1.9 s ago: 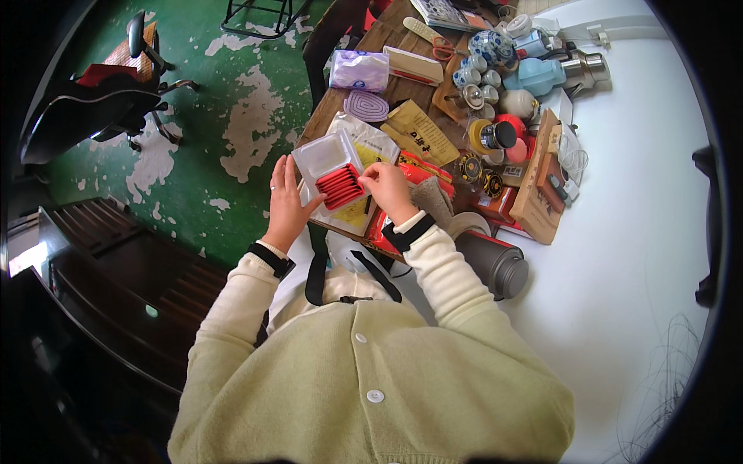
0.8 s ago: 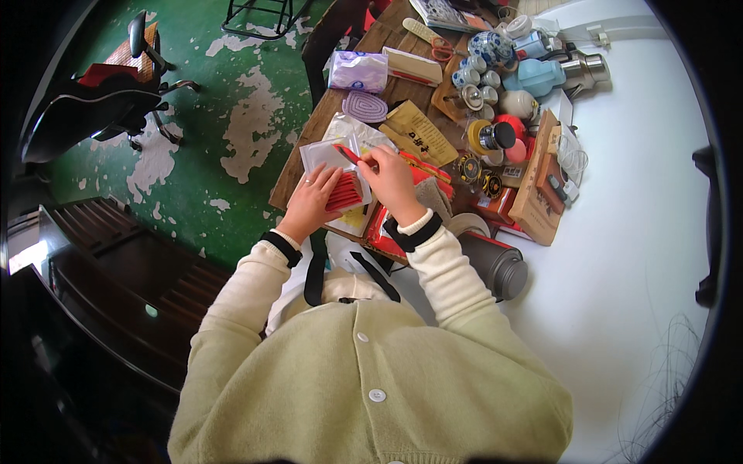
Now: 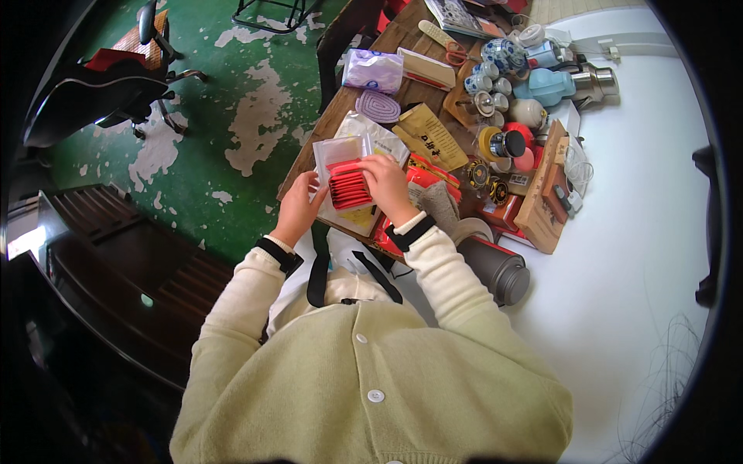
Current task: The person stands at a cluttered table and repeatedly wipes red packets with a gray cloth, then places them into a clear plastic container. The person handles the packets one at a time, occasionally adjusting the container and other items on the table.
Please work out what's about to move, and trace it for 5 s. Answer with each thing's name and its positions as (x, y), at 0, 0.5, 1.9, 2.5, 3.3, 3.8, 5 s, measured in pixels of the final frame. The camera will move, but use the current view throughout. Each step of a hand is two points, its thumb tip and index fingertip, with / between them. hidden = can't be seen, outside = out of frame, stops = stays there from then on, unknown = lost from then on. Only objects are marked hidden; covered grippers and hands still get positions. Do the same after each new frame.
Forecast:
clear plastic tray of red packets: (346, 174) (343, 174) (230, 303) (204, 340) (208, 334) (197, 355) (197, 355)
left hand: (326, 190)/(316, 178) (324, 190)/(319, 190) (238, 307)/(237, 303) (221, 346)/(221, 344) (223, 337)/(223, 336) (195, 326)/(182, 327) (295, 192)/(276, 180)
right hand: (365, 171)/(361, 165) (372, 178)/(372, 162) (252, 279)/(227, 264) (213, 316)/(187, 308) (230, 279)/(213, 267) (293, 256)/(282, 239) (408, 240)/(420, 228)

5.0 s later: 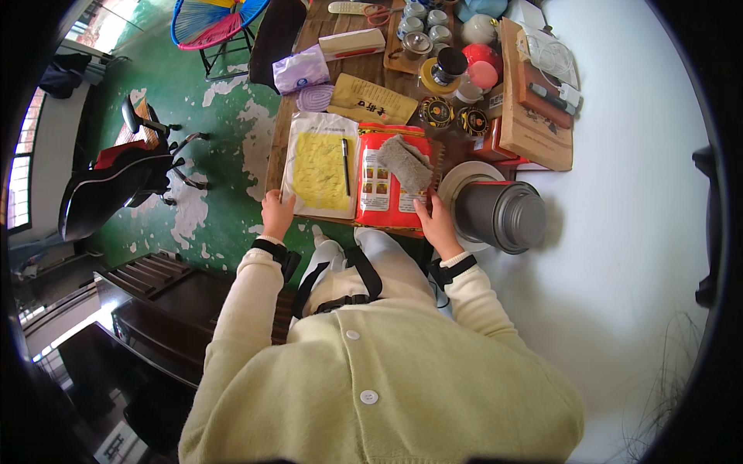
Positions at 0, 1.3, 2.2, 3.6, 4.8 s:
stack of red and yellow-white flat bags with pen: (358, 172) (346, 194) (324, 215) (227, 287) (204, 329)
left hand: (294, 196)/(277, 192) (292, 228)/(282, 231) (280, 241)/(261, 236) (235, 326)/(231, 331) (243, 346)/(251, 353)
right hand: (415, 203)/(427, 187) (396, 220)/(409, 199) (397, 203)/(404, 201) (249, 215)/(251, 209) (173, 290)/(172, 287)

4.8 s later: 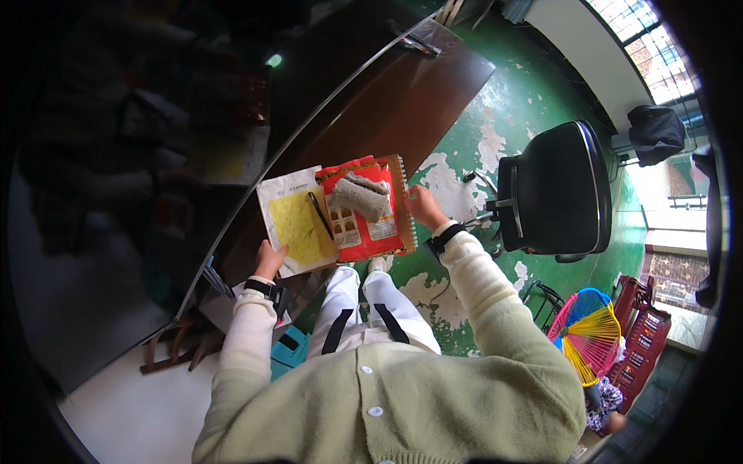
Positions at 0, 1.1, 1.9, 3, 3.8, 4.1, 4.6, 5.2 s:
stack of red and yellow-white flat bags with pen: (334, 215) (397, 238) stops
gray cloth: (361, 196) (358, 184) (405, 228) (432, 410) (412, 442) (405, 448) (398, 446) (384, 435)
left hand: (287, 247)/(272, 245) (347, 194)/(346, 175) (405, 234)/(404, 210) (443, 419)/(439, 417) (420, 445)/(417, 444) (413, 453)/(411, 450) (402, 453)/(404, 449) (387, 433)/(401, 431)
right hand: (405, 198)/(407, 195) (382, 179)/(382, 171) (428, 277)/(439, 267) (443, 423)/(447, 419) (417, 453)/(416, 460) (409, 459)/(409, 463) (402, 457)/(401, 458) (375, 438)/(388, 446)

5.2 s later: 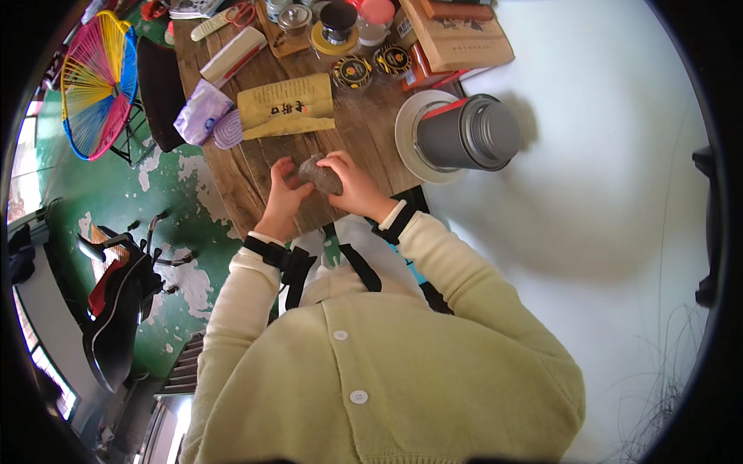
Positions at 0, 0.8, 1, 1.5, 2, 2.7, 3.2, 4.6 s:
gray metal canister on white plate: (462, 135) (462, 135) (462, 135) (462, 138) (458, 140) (416, 151) (210, 277) (181, 422)
left hand: (310, 184)/(296, 157) (327, 192)/(320, 169) (322, 191)/(317, 166) (379, 154)/(375, 134) (384, 158)/(376, 137) (346, 192)/(331, 168) (236, 287)/(215, 273) (218, 396)/(220, 396)
right hand: (330, 195)/(320, 165) (398, 194)/(401, 176) (438, 189)/(451, 180) (443, 178)/(455, 169) (444, 181)/(459, 167) (431, 187)/(443, 160) (301, 225)/(295, 185) (176, 367)/(165, 361)

